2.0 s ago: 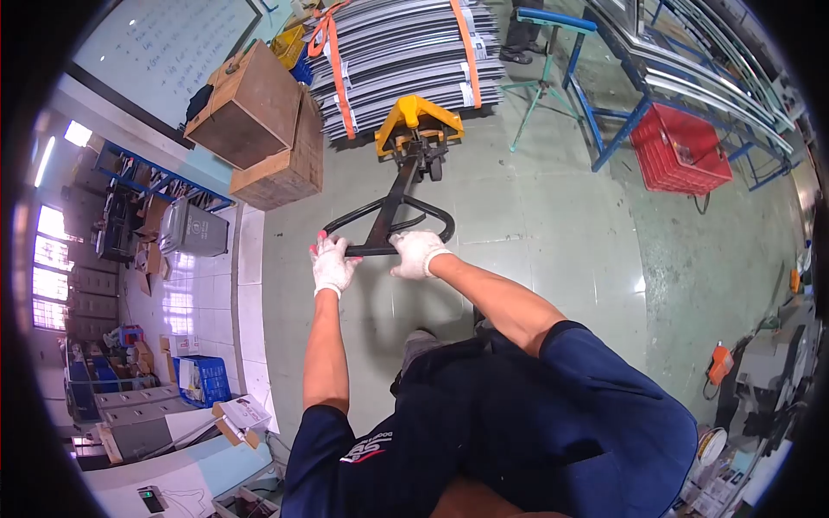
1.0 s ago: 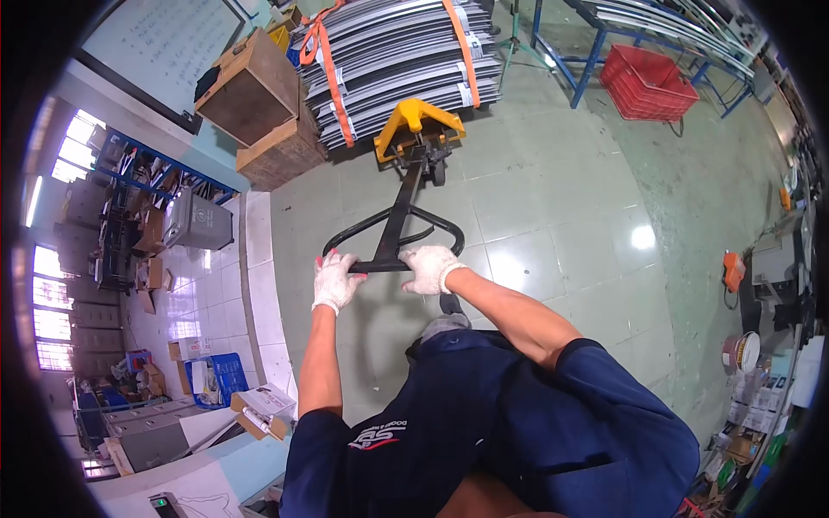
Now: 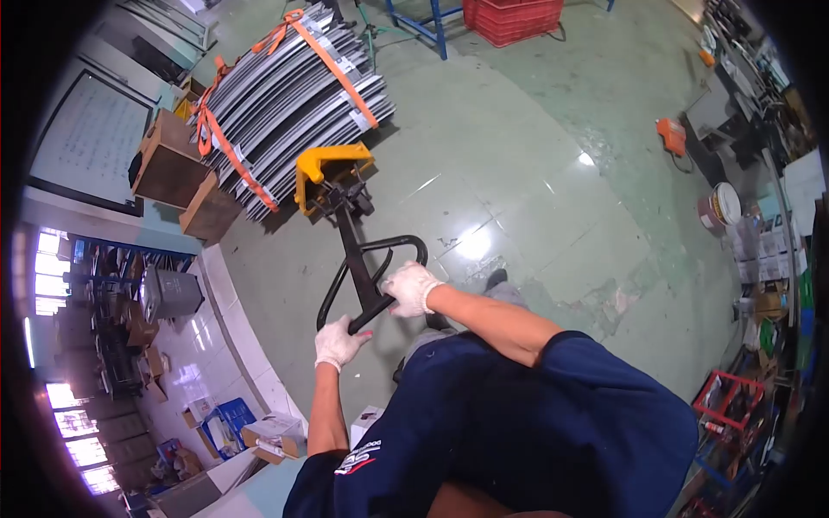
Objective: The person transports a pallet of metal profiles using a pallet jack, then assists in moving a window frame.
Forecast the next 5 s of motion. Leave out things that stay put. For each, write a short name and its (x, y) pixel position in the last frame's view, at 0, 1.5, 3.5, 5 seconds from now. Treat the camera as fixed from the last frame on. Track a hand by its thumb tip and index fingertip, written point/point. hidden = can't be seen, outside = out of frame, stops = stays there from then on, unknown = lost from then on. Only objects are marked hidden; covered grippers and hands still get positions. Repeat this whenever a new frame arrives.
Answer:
yellow pallet jack with black handle: (334, 188) (421, 36) outside outside
stack of metal profiles with orange straps: (290, 109) outside outside hidden
left hand: (373, 337)/(352, 334) (565, 158)/(550, 182) outside outside
right hand: (398, 312)/(395, 298) (550, 123)/(535, 119) outside outside

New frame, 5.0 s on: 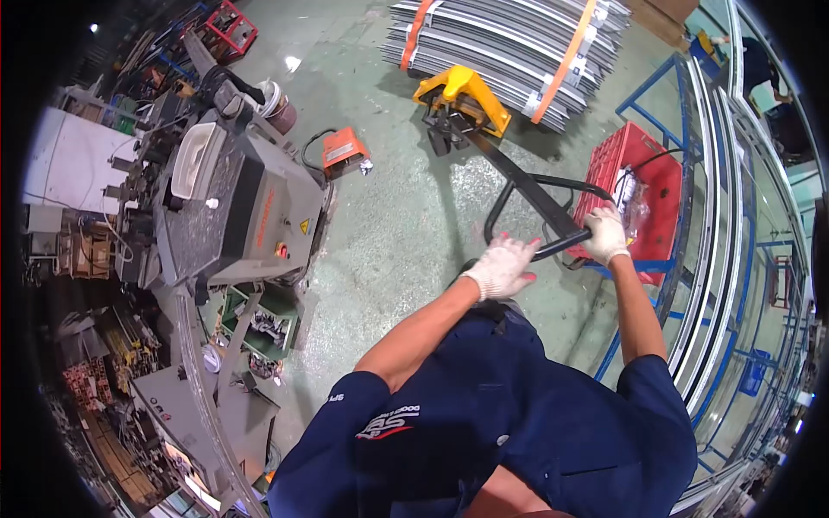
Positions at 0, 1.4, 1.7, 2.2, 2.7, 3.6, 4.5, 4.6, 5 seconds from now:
yellow pallet jack with black handle: (456, 113) (406, 362) (395, 400) (387, 444) (379, 469) (337, 508) outside outside outside
stack of metal profiles with orange straps: (503, 39) (423, 313) (407, 371) (396, 439) (386, 475) outside outside outside outside
left hand: (531, 277)/(535, 240) (362, 426)/(350, 420) (344, 440)/(335, 435) (326, 454)/(315, 449) (324, 473)/(314, 468) (325, 510)/(318, 507) outside stops
right hand: (585, 234)/(587, 229) (400, 444)/(417, 437) (380, 464)/(395, 457) (358, 482)/(369, 473) (354, 498)/(363, 491) outside outside stops

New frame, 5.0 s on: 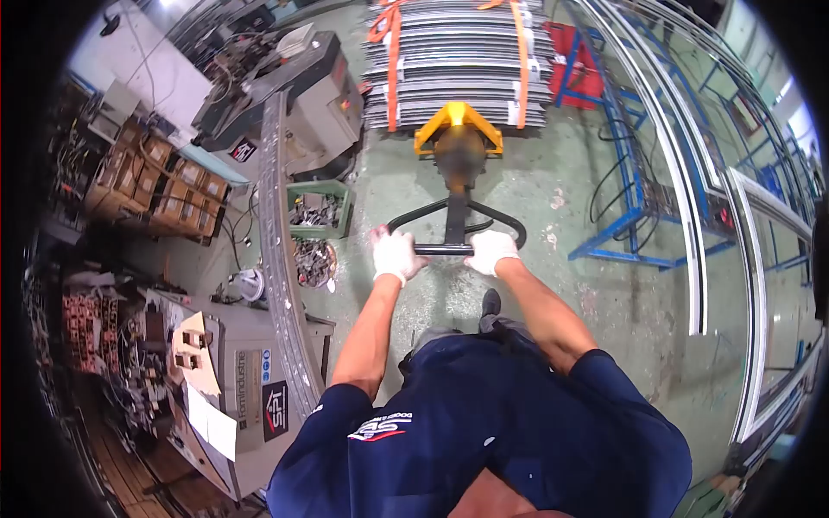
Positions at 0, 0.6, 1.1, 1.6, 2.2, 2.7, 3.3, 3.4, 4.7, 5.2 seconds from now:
yellow pallet jack with black handle: (459, 145) (419, 147) (424, 134) (476, 107) (506, 86) (465, 45) (482, 10) (482, 11) (456, 17) (454, 3)
stack of metal profiles with orange straps: (456, 58) (410, 69) (421, 52) (477, 35) (510, 29) outside outside outside outside outside
left hand: (428, 260)/(409, 246) (377, 251)/(365, 240) (378, 251)/(364, 239) (419, 254)/(408, 248) (411, 108)/(404, 103) (415, 9)/(409, 6) outside outside outside (443, 11)/(440, 10)
right hand: (468, 261)/(478, 252) (411, 256)/(423, 251) (415, 254)/(426, 251) (470, 242)/(475, 243) (471, 104)/(479, 97) (478, 6)/outside (469, 7)/(476, 0) (466, 10)/(474, 1) outside outside

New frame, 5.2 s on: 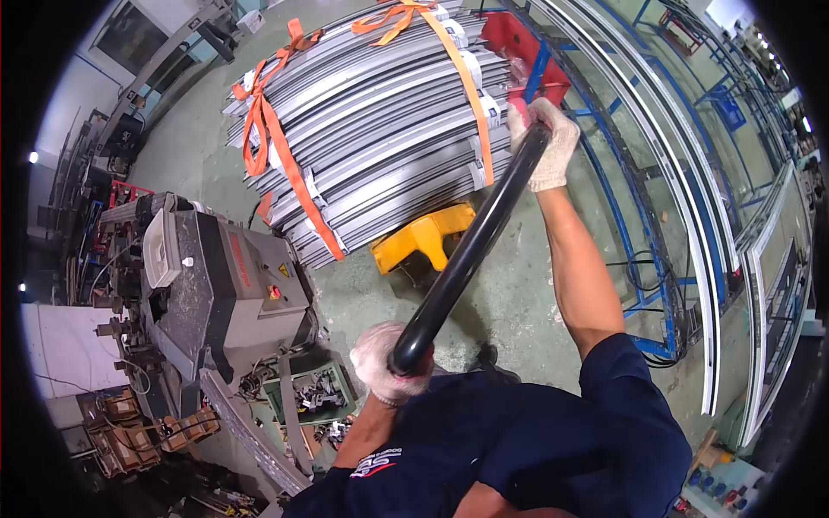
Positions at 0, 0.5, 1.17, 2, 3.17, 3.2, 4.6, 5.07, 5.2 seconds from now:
yellow pallet jack with black handle: (429, 253) (412, 261) (390, 349) (467, 388) (492, 353) (483, 360) (377, 454) (381, 473) (392, 479)
stack of metal profiles with orange straps: (368, 126) (344, 134) (325, 248) (441, 329) (475, 285) (462, 299) (320, 428) (327, 453) (340, 462)
left hand: (430, 337)/(417, 326) (357, 302)/(351, 300) (361, 455)/(333, 447) (396, 479)/(390, 480) (373, 480)/(368, 479) (372, 479)/(367, 479) (367, 505)/(363, 505) outside outside
right hand: (509, 105)/(525, 117) (441, 98)/(464, 101) (485, 442)/(503, 430) (499, 464)/(499, 454) (476, 485)/(476, 478) (475, 485)/(475, 478) (456, 508)/(456, 504) outside/(478, 517) (497, 517)/(499, 516)

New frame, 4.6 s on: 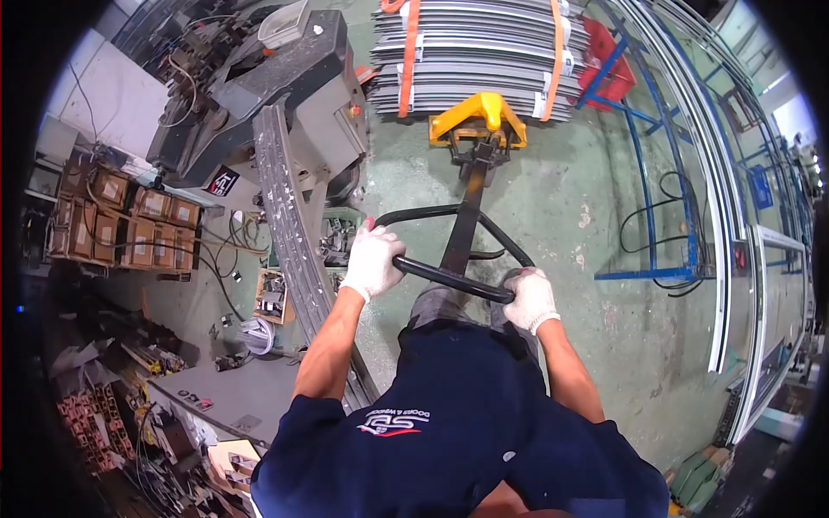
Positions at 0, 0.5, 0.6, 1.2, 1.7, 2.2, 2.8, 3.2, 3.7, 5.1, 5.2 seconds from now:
yellow pallet jack with black handle: (482, 139) (476, 162) (484, 175) (519, 221) (536, 250) (564, 295) (608, 347) (608, 380) (599, 428) outside (577, 509)
stack of metal profiles with orange straps: (477, 53) (474, 66) (484, 75) (529, 119) (553, 153) (593, 204) (657, 266) (656, 316) (643, 388) outside (619, 507)
left hand: (400, 261)/(397, 258) (417, 310)/(415, 306) (442, 329)/(440, 324) (521, 386)/(513, 381) (555, 418)/(548, 409) (564, 443)/(557, 442) (563, 472)/(558, 473) (582, 484)/(578, 482) (576, 504)/(572, 504) outside outside
right hand: (511, 302)/(512, 297) (528, 336)/(531, 331) (552, 339)/(556, 336) (606, 361)/(609, 356) (630, 375)/(631, 370) (629, 399)/(628, 394) (627, 435)/(628, 430) (636, 446)/(637, 438) (629, 472)/(634, 465) outside/(592, 517) outside

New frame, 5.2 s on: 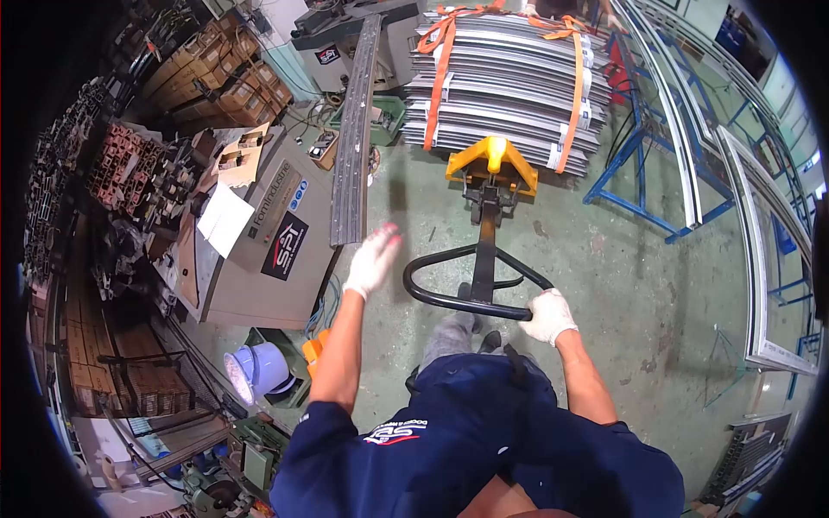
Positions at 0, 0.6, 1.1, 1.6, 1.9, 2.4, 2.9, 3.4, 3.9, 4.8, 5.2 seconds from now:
yellow pallet jack with black handle: (491, 181) (466, 206) (458, 247) (437, 252) (404, 265) (378, 292) (376, 350) (381, 413) (353, 454) (420, 500) (386, 516)
stack of metal profiles with orange straps: (505, 83) (481, 101) (477, 139) (453, 147) (410, 161) (384, 189) (387, 260) (394, 359) (347, 434) (460, 495) outside
left hand: (400, 246)/(395, 230) (338, 234)/(333, 228) (377, 305)/(367, 304) (339, 287)/(336, 284) (321, 295)/(317, 295) (298, 329)/(295, 327) (302, 393)/(299, 390) (306, 439)/(305, 434) (320, 472)/(318, 464) outside outside
right hand: (524, 322)/(534, 318) (499, 351)/(509, 345) (452, 358)/(462, 352) (404, 356)/(417, 352) (382, 365)/(393, 360) (353, 397)/(363, 396) (365, 450)/(375, 446) (373, 485)/(382, 481) (387, 505)/(395, 501) outside outside

